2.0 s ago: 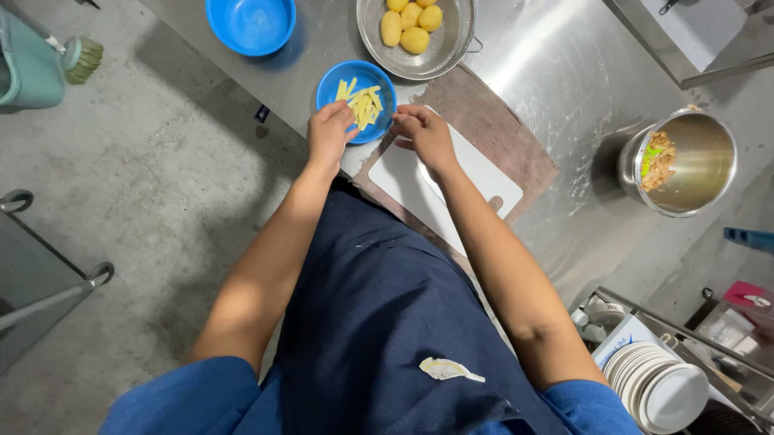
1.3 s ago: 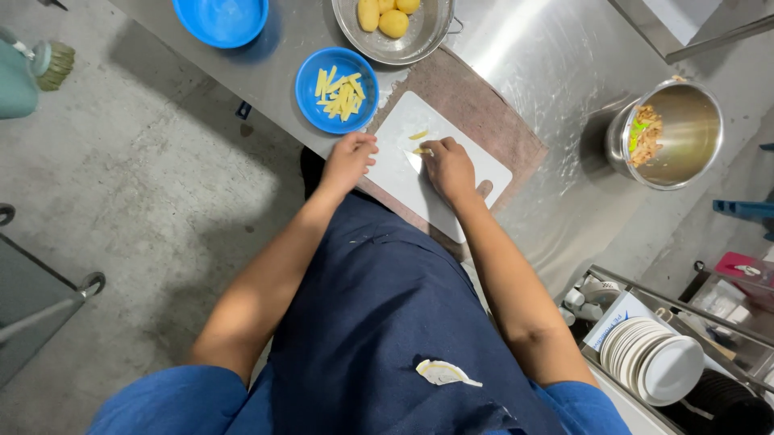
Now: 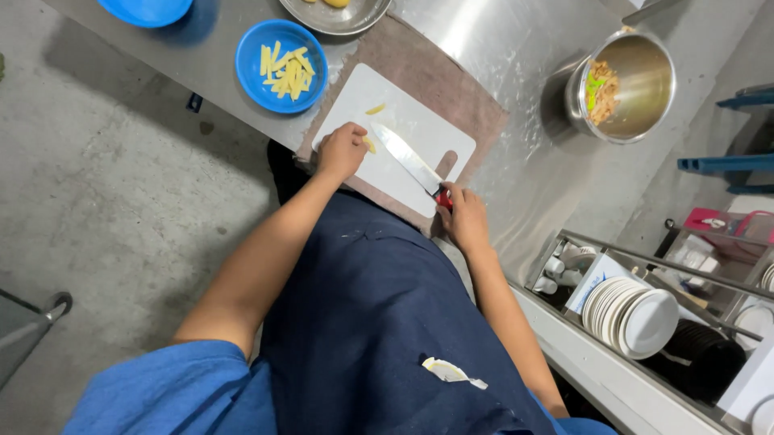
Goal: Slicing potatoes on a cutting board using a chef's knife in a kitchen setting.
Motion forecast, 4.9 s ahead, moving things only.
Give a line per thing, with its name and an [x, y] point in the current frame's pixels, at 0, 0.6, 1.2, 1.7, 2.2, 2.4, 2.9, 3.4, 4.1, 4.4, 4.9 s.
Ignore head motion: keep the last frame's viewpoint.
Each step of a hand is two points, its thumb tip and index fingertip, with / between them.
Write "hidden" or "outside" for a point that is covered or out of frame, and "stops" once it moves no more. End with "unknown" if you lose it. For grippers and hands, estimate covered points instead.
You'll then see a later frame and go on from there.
chef's knife with red and black handle: [426, 176] [423, 173] [407, 182] [405, 180] [408, 185] [406, 185] [400, 183] [401, 182] [398, 181] [394, 176] [392, 170]
left hand: [366, 146]/[362, 134] [364, 153]/[373, 139] [370, 150]/[363, 165] [366, 155]/[372, 147] [371, 154]/[380, 144] [370, 153]/[381, 143] [361, 158]/[371, 150] [362, 157]/[370, 150] [361, 156]/[367, 150] [359, 158]/[365, 150] [355, 162]/[362, 153]
right hand: [438, 209]/[445, 185] [430, 200]/[437, 194] [417, 206]/[424, 200] [412, 204]/[420, 197] [415, 208]/[423, 202] [412, 208]/[419, 200] [410, 206]/[416, 197] [409, 206]/[419, 202] [407, 203]/[417, 198] [403, 198]/[413, 192] [401, 190]/[411, 183]

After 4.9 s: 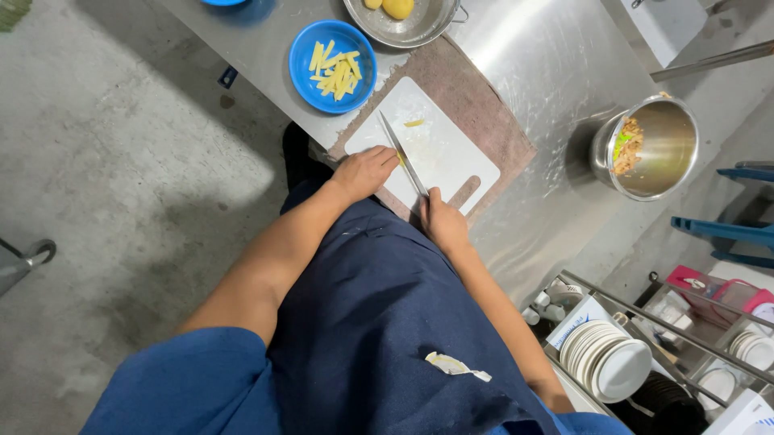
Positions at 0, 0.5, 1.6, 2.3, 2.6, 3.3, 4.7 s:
chef's knife with red and black handle: [416, 181] [433, 192] [449, 190] stops
left hand: [385, 168]/[394, 160] [389, 171]/[408, 151] [384, 163]/[387, 154] [392, 167]/[393, 152] [388, 160]/[387, 154] [362, 109]/[356, 106] [282, 88]/[279, 88]
right hand: [423, 202]/[432, 198] [440, 212]/[450, 208] [459, 219]/[470, 205] [441, 201]/[445, 194] [420, 194]/[424, 183] [389, 187]/[382, 167] [399, 149]/[395, 138]

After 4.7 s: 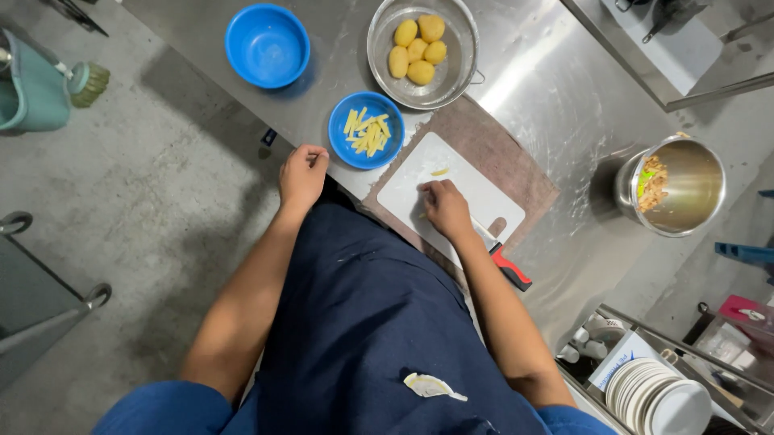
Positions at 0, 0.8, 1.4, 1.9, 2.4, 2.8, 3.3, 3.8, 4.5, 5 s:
narrow potato wedge: [440, 172] [440, 172] [440, 172] [440, 172] [440, 184] [448, 211] hidden hidden hidden hidden
left hand: [325, 154]/[322, 153] [354, 169]/[351, 166] [347, 173]/[345, 170] [353, 181]/[350, 179] [385, 197]/[382, 191] [448, 218]/[444, 204] [450, 195]/[450, 193] [444, 181]/[441, 174] [418, 200]/[417, 193] [412, 194]/[416, 193]
right hand: [429, 200]/[425, 189] [419, 224]/[425, 205] [385, 161]/[394, 153] [451, 180]/[444, 165] [446, 188]/[450, 182] [452, 222]/[448, 212] [487, 219]/[486, 196] [489, 220]/[495, 206] [489, 259]/[493, 238] [485, 259]/[493, 241]

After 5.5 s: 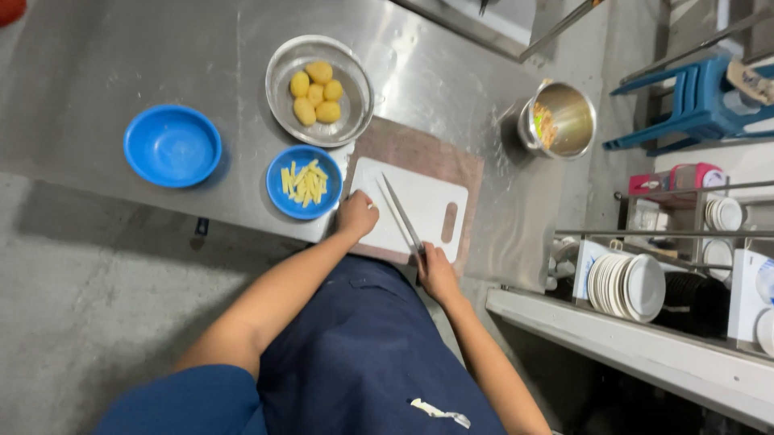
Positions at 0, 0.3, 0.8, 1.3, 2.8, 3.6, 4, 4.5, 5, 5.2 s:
chef's knife with red and black handle: [411, 234] [406, 238] [398, 245] [397, 244] [431, 233] stops
left hand: [370, 206]/[367, 202] [371, 220]/[379, 213] [369, 219]/[376, 214] [370, 219]/[373, 217] [369, 220]/[377, 211] [367, 224]/[369, 217] [351, 201]/[346, 190] [292, 183]/[287, 176] [322, 228]/[320, 222] [323, 232]/[322, 228]
right hand: [419, 256]/[423, 246] [413, 259]/[417, 248] [403, 266]/[408, 255] [403, 265]/[411, 259] [433, 251]/[445, 242] [439, 250]/[448, 232] [376, 228]/[369, 217] [369, 221]/[370, 210] [371, 232]/[370, 218] [370, 233]/[371, 227]

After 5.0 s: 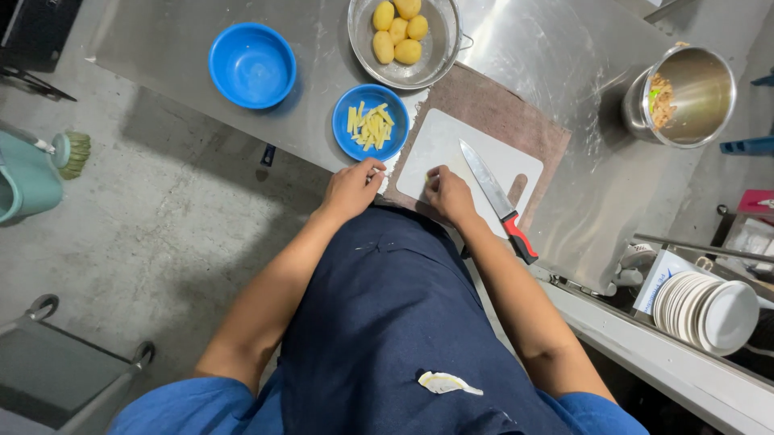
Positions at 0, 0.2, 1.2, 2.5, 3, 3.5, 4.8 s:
left hand: [381, 173]/[380, 167] [381, 178]/[380, 174] [366, 173]/[362, 174] [416, 204]/[420, 194] [402, 169]/[401, 163] [347, 120]/[346, 122] [314, 75]/[322, 123]
right hand: [429, 189]/[431, 174] [427, 190]/[430, 184] [425, 192]/[432, 186] [426, 207]/[431, 201] [414, 175]/[420, 172] [400, 125]/[398, 119] [431, 72]/[426, 126]

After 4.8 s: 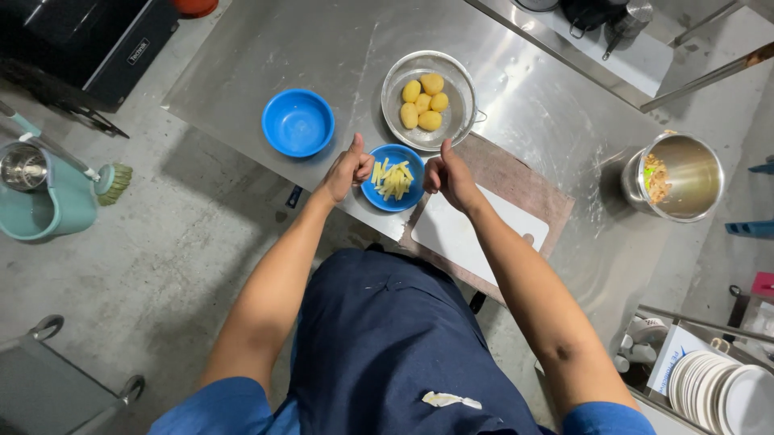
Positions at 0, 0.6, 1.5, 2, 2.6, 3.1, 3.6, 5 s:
blue bowl of potato strips: [393, 178] [393, 178] [393, 178] [392, 179] [425, 140] [472, 124] [501, 143] [492, 148]
left hand: [353, 135]/[352, 175] [349, 141]/[353, 177] [358, 147]/[362, 176] [361, 170]/[359, 170] [357, 120]/[360, 137] [332, 58]/[343, 103] [321, 54]/[332, 116] [323, 61]/[333, 118]
right hand: [451, 140]/[443, 184] [458, 142]/[441, 184] [464, 152]/[442, 187] [425, 183]/[424, 183] [493, 138]/[489, 141] [615, 96]/[604, 123] [687, 90]/[664, 133] [665, 96]/[648, 140]

